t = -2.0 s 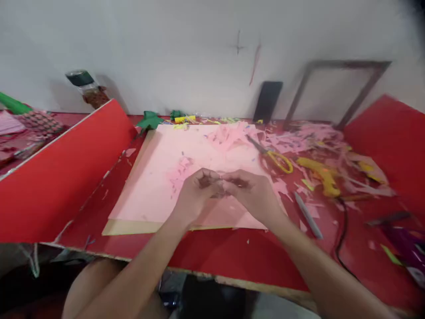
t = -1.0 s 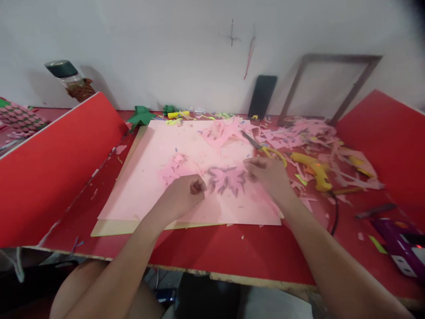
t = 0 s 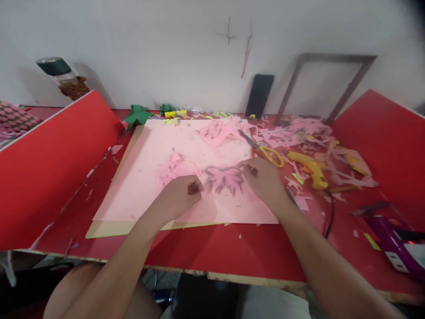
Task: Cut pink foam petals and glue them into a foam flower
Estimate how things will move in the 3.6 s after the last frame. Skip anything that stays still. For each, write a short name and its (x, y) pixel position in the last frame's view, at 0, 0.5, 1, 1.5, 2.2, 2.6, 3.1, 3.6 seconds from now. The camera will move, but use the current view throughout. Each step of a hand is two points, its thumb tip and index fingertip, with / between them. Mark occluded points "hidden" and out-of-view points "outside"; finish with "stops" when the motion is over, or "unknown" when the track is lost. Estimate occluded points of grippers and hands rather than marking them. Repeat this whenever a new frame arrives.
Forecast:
pink foam butterfly cutout: (224, 179) (223, 179) (215, 181) (218, 178) (225, 178) stops
left hand: (197, 196)/(200, 195) (195, 189)/(195, 188) (211, 184)/(203, 183) (211, 174)/(213, 178) (210, 168)/(210, 166) (210, 169)/(209, 166) (207, 170)/(208, 166) (205, 166)/(206, 165)
right hand: (246, 168)/(236, 166) (242, 175)/(231, 175) (220, 182)/(215, 181) (226, 172)/(225, 180) (248, 158)/(245, 160) (247, 160)/(243, 163) (246, 161)/(242, 163) (245, 165)/(239, 163)

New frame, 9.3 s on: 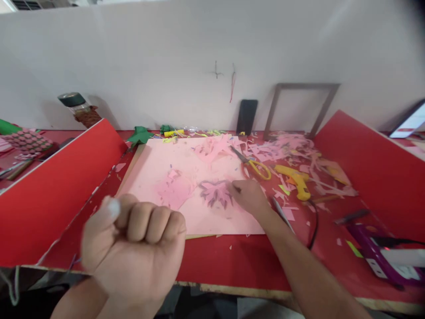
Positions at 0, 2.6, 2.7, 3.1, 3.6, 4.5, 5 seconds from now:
pink foam scrap piece: hidden hidden hidden (219, 207) (228, 222) (301, 196) (234, 196)
left hand: (131, 190)/(127, 231) (182, 182)/(171, 200) (190, 184)/(184, 199) (215, 204)/(206, 214) (220, 217)/(216, 221) (248, 202)/(258, 200) (223, 201)/(217, 210)

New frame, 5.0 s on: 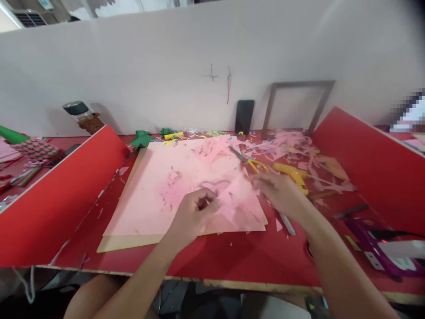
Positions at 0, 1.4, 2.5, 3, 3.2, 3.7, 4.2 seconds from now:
scissors with red and yellow handles: (247, 161) hidden (247, 245) (246, 250) (247, 250) (250, 242) (258, 240)
pink foam scrap piece: (232, 195) (218, 182) (224, 185) (225, 187) (226, 189) (229, 192) (226, 187)
left hand: (222, 200)/(216, 208) (222, 191)/(215, 202) (232, 198)/(223, 208) (230, 197)/(218, 205) (234, 200)/(221, 207) (239, 203)/(225, 211) (225, 193)/(222, 200)

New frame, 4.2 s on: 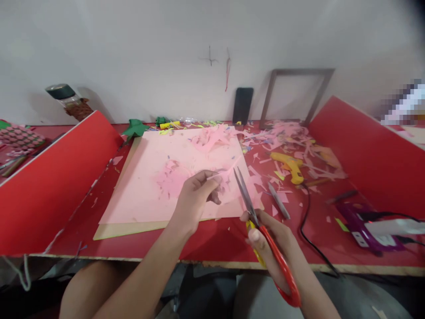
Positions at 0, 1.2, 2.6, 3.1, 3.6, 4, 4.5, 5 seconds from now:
scissors with red and yellow handles: (256, 222) (245, 223) (257, 231) (263, 222) (252, 220) (255, 225) (250, 229) (250, 229)
pink foam scrap piece: (224, 172) (225, 181) (221, 182) (221, 182) (223, 181) (225, 187) (229, 184) (230, 183)
left hand: (224, 177)/(220, 185) (228, 180)/(224, 189) (229, 180)/(226, 188) (225, 178)/(222, 186) (231, 182)/(218, 188) (228, 182)/(218, 192) (234, 186)/(224, 198) (233, 188)/(225, 198)
right hand: (246, 231)/(242, 225) (232, 227)/(232, 225) (243, 236)/(246, 240) (252, 224)/(246, 223) (237, 228)/(237, 220) (239, 233)/(238, 219) (234, 235)/(231, 220) (233, 235)/(232, 223)

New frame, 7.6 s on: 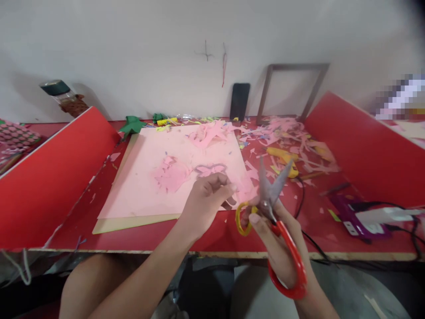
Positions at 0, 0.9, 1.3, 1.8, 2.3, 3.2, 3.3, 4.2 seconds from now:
scissors with red and yellow handles: (268, 206) (271, 189) (269, 192) (255, 220) (255, 223) (255, 224) stops
pink foam scrap piece: (234, 191) (244, 200) (246, 204) (223, 177) (217, 177) stops
left hand: (238, 185)/(231, 193) (245, 204)/(246, 193) (246, 199)/(244, 201) (232, 177)/(226, 180) (224, 177)/(217, 182) (227, 178)/(222, 184) stops
right hand: (251, 214)/(250, 205) (249, 201)/(253, 193) (252, 200)/(250, 194) (241, 224)/(242, 221) (243, 228)/(243, 233) (243, 228)/(242, 229) (244, 228)/(243, 230) (246, 229)/(245, 235)

